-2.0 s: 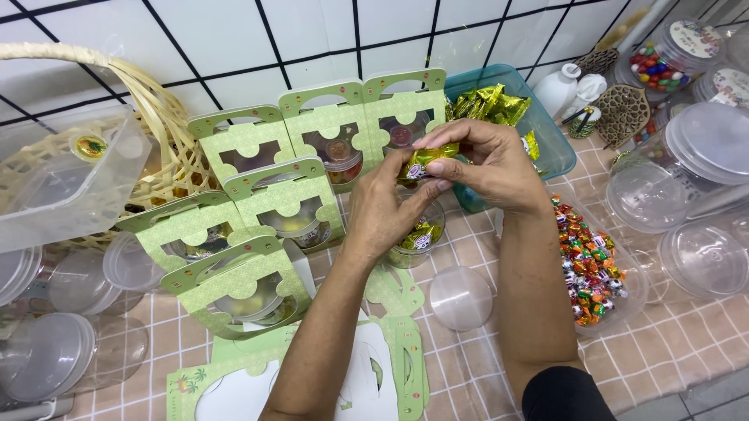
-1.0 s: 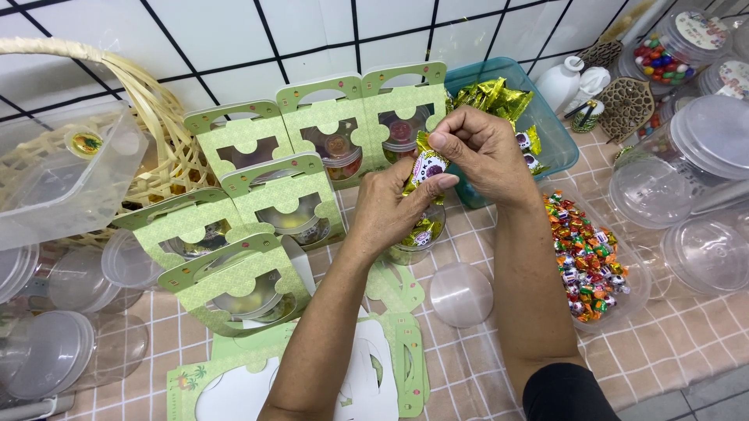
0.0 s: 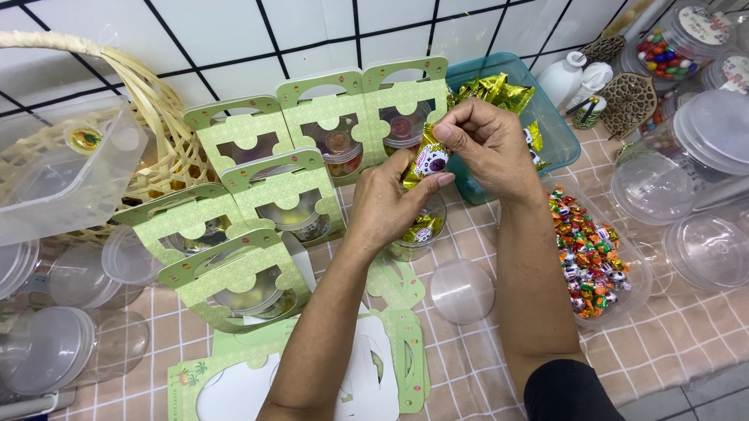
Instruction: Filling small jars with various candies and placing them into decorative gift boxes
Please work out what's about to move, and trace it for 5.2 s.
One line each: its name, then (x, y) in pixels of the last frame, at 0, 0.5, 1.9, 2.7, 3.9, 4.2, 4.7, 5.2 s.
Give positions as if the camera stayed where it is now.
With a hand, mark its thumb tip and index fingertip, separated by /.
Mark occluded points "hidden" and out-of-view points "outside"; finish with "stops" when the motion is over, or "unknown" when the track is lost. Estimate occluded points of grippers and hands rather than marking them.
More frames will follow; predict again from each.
gold-wrapped candy: (427, 158) (431, 151) (413, 154) (419, 160) (411, 160) (408, 179) (414, 185) (412, 184)
small clear plastic jar: (415, 230) (415, 230) (402, 215) (401, 215) (411, 207) stops
left hand: (448, 175)/(429, 173) (440, 164)/(429, 143) (420, 161)/(400, 147) (414, 157)/(397, 165) (405, 175)/(414, 129) (417, 188)/(411, 166) (415, 195)/(410, 174) (413, 194)/(411, 175)
right hand: (434, 127)/(437, 132) (445, 118)/(448, 124) (421, 182)/(431, 180) (426, 181)/(439, 184) (420, 182)/(422, 162) (420, 182)/(419, 165) (417, 168)/(415, 156) (421, 174)/(410, 163)

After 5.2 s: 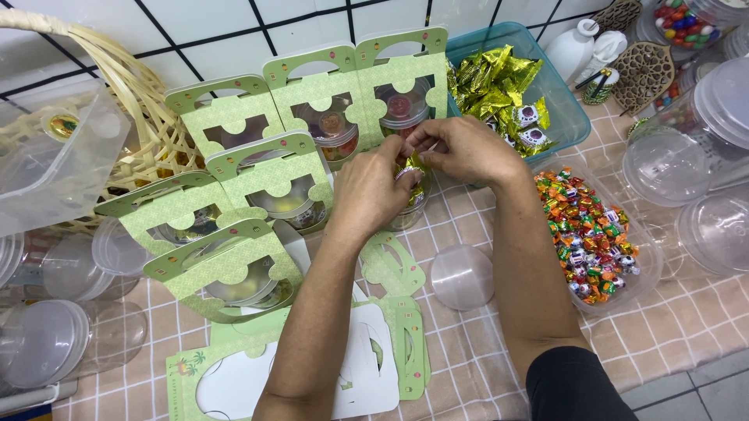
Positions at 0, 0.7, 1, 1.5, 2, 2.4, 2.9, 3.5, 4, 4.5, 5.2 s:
left hand: (411, 178)/(409, 159) (412, 179)/(407, 162) (410, 177)/(402, 161) (408, 178)/(400, 160) (411, 189)/(411, 176) (416, 197)/(418, 193) (433, 222)/(423, 202) (431, 218)/(420, 203) (431, 174)/(421, 170) (428, 181)/(422, 165) (446, 163)/(422, 135)
right hand: (420, 157)/(408, 146) (421, 157)/(408, 148) (420, 155)/(408, 147) (418, 151)/(408, 147) (420, 160)/(407, 148) (420, 159)/(407, 148) (418, 163)/(406, 153) (439, 137)/(455, 99) (445, 137)/(461, 120) (451, 129)/(461, 107) (409, 122)/(407, 102)

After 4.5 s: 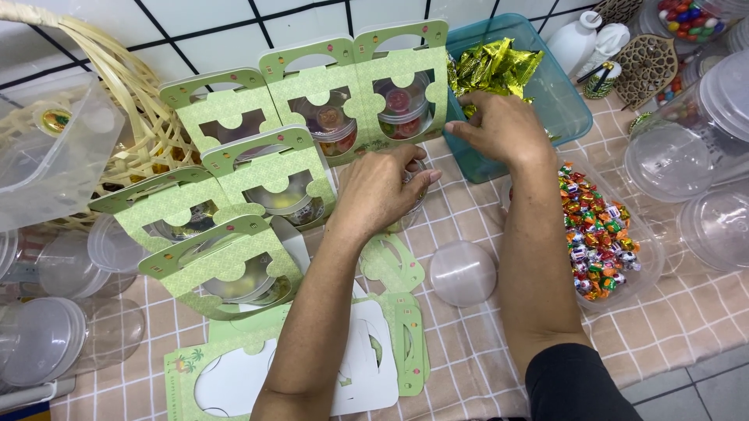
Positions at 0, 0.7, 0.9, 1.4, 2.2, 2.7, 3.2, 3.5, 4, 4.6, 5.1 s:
gold-wrapped candy: hidden (433, 142) (430, 143) (416, 132) (420, 132) (419, 136) (426, 129) (381, 106) (388, 104) (413, 129) (408, 144)
left hand: (428, 177)/(421, 160) (446, 159)/(422, 130) (444, 158)/(420, 132) (434, 144)/(412, 118) (433, 155)/(415, 119) (439, 150)/(417, 128) (421, 136)/(424, 108) (397, 119)/(383, 88) (402, 117)/(401, 106) (424, 132)/(413, 112) (426, 143)/(410, 122)
right hand: (451, 124)/(461, 102) (408, 117)/(406, 96) (409, 115)/(404, 101) (419, 105)/(411, 102) (426, 95)/(430, 119) (423, 97)/(436, 125) (428, 91)/(416, 100) (410, 139)/(417, 133) (409, 155)/(405, 156) (411, 159)/(419, 154) (413, 169)/(412, 140)

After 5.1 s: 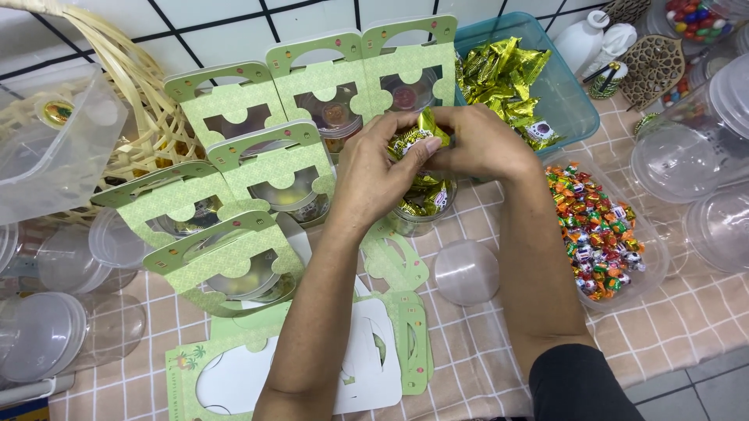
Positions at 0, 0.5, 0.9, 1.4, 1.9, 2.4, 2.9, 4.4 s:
gold-wrapped candy: (417, 139) (423, 143) (425, 146) (425, 162) (411, 170) stops
left hand: (435, 138)/(419, 117) (423, 134)/(414, 113) (407, 135)/(412, 126) (403, 162)/(412, 147) (389, 171)/(400, 155) (389, 173)/(405, 139) (385, 166)/(403, 153) (391, 163)/(403, 147)
right hand: (420, 165)/(419, 135) (419, 161)/(409, 91) (421, 162)/(427, 127) (430, 177)/(430, 145) (415, 188)/(415, 162) (415, 177)/(422, 156) (410, 192)/(416, 171) (408, 187)/(415, 172)

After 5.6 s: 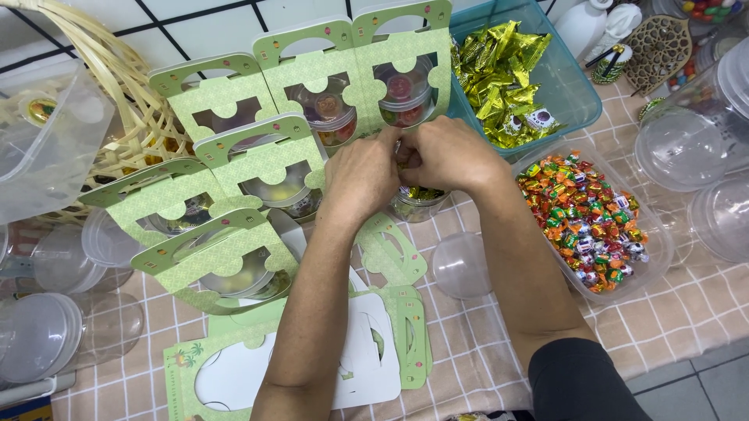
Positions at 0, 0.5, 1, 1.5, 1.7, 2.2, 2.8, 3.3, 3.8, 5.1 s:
gold-wrapped candy: hidden hidden hidden hidden hidden (481, 67) (395, 141) (389, 143) (385, 146) (410, 177)
left hand: (386, 160)/(400, 143) (384, 162)/(398, 143) (379, 172)/(404, 147) (391, 169)/(407, 159) (393, 159)/(419, 147) (383, 150)/(395, 137) (371, 145)/(382, 159) (375, 155)/(382, 168) (397, 158)/(390, 169) (440, 197)/(372, 135)
right hand: (402, 176)/(409, 169) (406, 161)/(405, 153) (439, 116)/(473, 102) (443, 117)/(471, 112) (440, 118)/(471, 120) (470, 72)/(480, 58) (392, 153)/(379, 111) (381, 110)/(377, 115) (385, 108)/(382, 115) (407, 158)/(408, 156)

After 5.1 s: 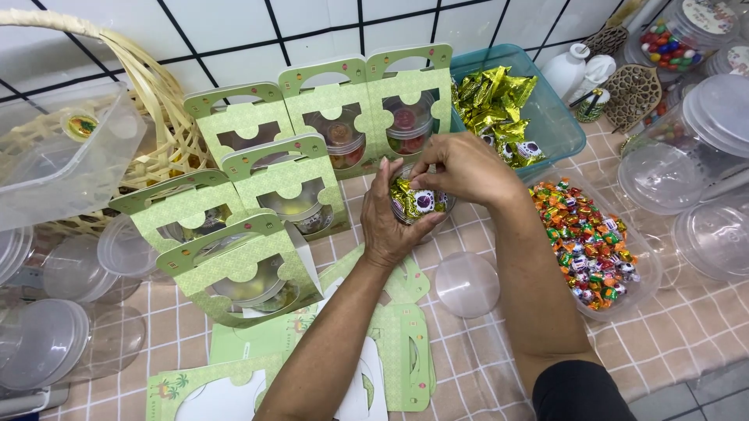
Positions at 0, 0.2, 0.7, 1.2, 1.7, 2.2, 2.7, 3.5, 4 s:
small clear plastic jar: (419, 203) (417, 202) (416, 199) (416, 199) (416, 199) (418, 199) (416, 196) (408, 186) (407, 188)
round translucent jar lid: (467, 285) (467, 285) (467, 285) (474, 287) (475, 284) (416, 189) (416, 189) (405, 178) (405, 177)
left hand: (443, 215)/(381, 157) (444, 214)/(385, 157) (468, 240)/(447, 228) (492, 312)/(484, 258) (478, 319)/(486, 264) (441, 222)/(424, 154) (451, 212)/(412, 168) (443, 210)/(365, 145) (444, 214)/(378, 153)
right hand: (414, 177)/(414, 177) (415, 175)/(418, 175) (417, 173)/(423, 177) (418, 171)/(420, 169) (402, 158)/(409, 162) (411, 127)/(373, 166) (411, 137)/(388, 171) (394, 210)/(383, 149) (417, 208)/(384, 160)

